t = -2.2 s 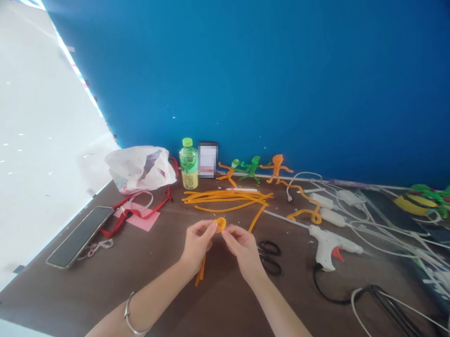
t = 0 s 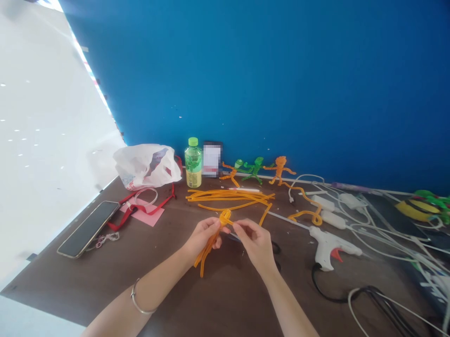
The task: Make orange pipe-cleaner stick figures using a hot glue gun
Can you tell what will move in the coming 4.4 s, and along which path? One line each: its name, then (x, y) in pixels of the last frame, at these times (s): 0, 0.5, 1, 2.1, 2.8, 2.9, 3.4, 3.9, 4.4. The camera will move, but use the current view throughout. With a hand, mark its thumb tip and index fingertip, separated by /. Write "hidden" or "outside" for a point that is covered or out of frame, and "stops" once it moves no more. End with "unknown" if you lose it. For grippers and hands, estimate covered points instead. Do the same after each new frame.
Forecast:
left hand: (221, 221)/(223, 227) (222, 225)/(224, 236) (227, 226)/(229, 230) (223, 223)/(224, 233) (222, 229)/(221, 236) (223, 229)/(223, 237) (223, 226)/(222, 236) (218, 217)/(220, 229) (218, 217)/(219, 228)

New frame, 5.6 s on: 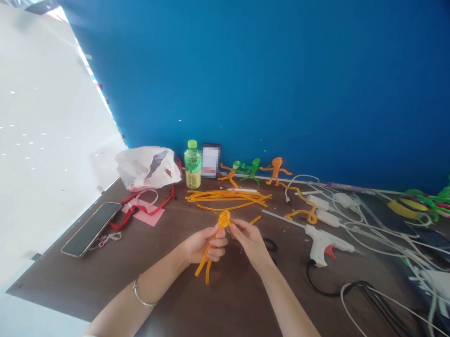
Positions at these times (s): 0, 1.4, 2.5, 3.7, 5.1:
left hand: (219, 225)/(216, 237) (218, 220)/(217, 235) (220, 219)/(219, 228) (223, 228)/(230, 237) (222, 220)/(227, 235)
right hand: (230, 224)/(226, 219) (233, 222)/(231, 217) (231, 223)/(231, 225) (232, 225)/(235, 229) (230, 226)/(230, 228)

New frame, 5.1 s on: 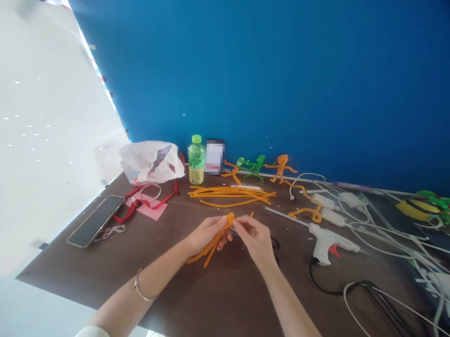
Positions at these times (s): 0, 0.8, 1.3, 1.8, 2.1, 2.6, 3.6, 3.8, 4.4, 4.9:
orange pipe-cleaner figure with coiled head: (227, 223) (225, 219) (231, 233) (225, 218) (223, 214) (223, 210) (222, 212) (222, 212) (221, 210) (215, 207)
left hand: (227, 216)/(231, 231) (222, 213)/(221, 224) (232, 241)/(232, 236) (225, 223)/(227, 220) (224, 220)/(226, 211) (224, 213)/(228, 208) (220, 216)/(224, 202) (220, 216)/(225, 202) (219, 211)/(220, 208) (212, 202)/(216, 207)
right hand: (234, 222)/(234, 224) (236, 224)/(236, 224) (239, 221)/(242, 228) (232, 215)/(232, 221) (233, 218)/(230, 220) (231, 217)/(231, 218) (230, 222)/(229, 224) (231, 221)/(231, 223) (238, 203)/(235, 207) (228, 215)/(227, 219)

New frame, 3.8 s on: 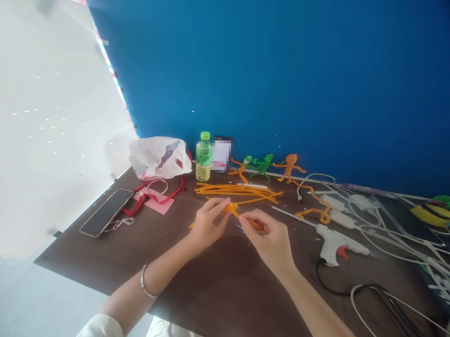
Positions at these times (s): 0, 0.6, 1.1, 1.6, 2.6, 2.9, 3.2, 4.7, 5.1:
orange pipe-cleaner figure with coiled head: (231, 209) (229, 207) (223, 203) (228, 207) (225, 211) (225, 209) (226, 207) (223, 217) (223, 220)
left hand: (228, 213)/(234, 199) (228, 208)/(228, 204) (221, 199)/(224, 204) (229, 208)/(229, 206) (231, 214)/(232, 207) (229, 213)/(231, 204) (231, 212)/(230, 204) (225, 209)/(230, 212) (223, 212)/(230, 221)
right hand: (240, 217)/(240, 220) (247, 201)/(243, 205) (236, 212)/(235, 216) (239, 209)/(239, 215) (235, 206)/(231, 210) (235, 212)/(232, 213) (238, 211)/(236, 212) (234, 213)/(233, 215) (234, 215)/(235, 218)

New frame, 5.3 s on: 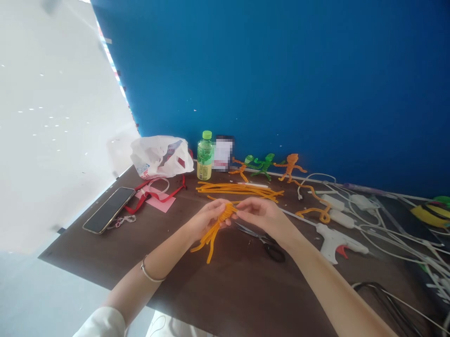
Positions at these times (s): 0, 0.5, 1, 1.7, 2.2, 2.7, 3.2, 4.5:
orange pipe-cleaner figure with coiled head: (226, 213) (224, 218) (228, 216) (227, 210) (228, 209) (227, 211) (227, 212) (216, 202)
black-handled scissors: (266, 242) (266, 242) (266, 242) (266, 242) hidden hidden hidden (269, 231)
left hand: (226, 205)/(233, 206) (223, 209)/(229, 214) (226, 206)/(230, 209) (229, 205)/(234, 206) (229, 209)/(236, 202) (229, 211)/(233, 207) (233, 216)/(236, 207) (209, 189)/(210, 191)
right hand: (236, 212)/(237, 209) (233, 213)/(231, 211) (235, 211)/(234, 211) (238, 201)/(238, 208) (240, 217)/(235, 217) (240, 216)/(236, 216) (246, 217)/(241, 214) (267, 236)/(274, 239)

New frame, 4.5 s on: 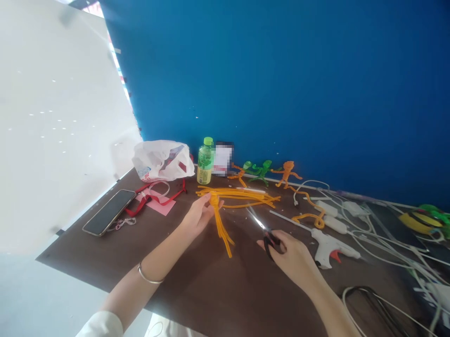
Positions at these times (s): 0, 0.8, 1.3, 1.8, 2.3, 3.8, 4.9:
orange pipe-cleaner figure with coiled head: (216, 206) (228, 224) (228, 225) (226, 219) (233, 220) (238, 224) (236, 222)
black-handled scissors: (266, 235) (246, 226) (242, 223) (259, 213) (249, 231) hidden hidden
left hand: (210, 193)/(210, 195) (230, 211)/(234, 212) (228, 210)/(233, 212) (224, 206)/(228, 205) (233, 216)/(237, 212) (240, 231)/(245, 220) (240, 229)/(244, 216)
right hand: (264, 239)/(271, 243) (243, 232)/(253, 235) (236, 231)/(251, 237) (253, 218)/(262, 230) (256, 232)/(252, 225) (247, 223)/(247, 227) (248, 223)/(245, 225)

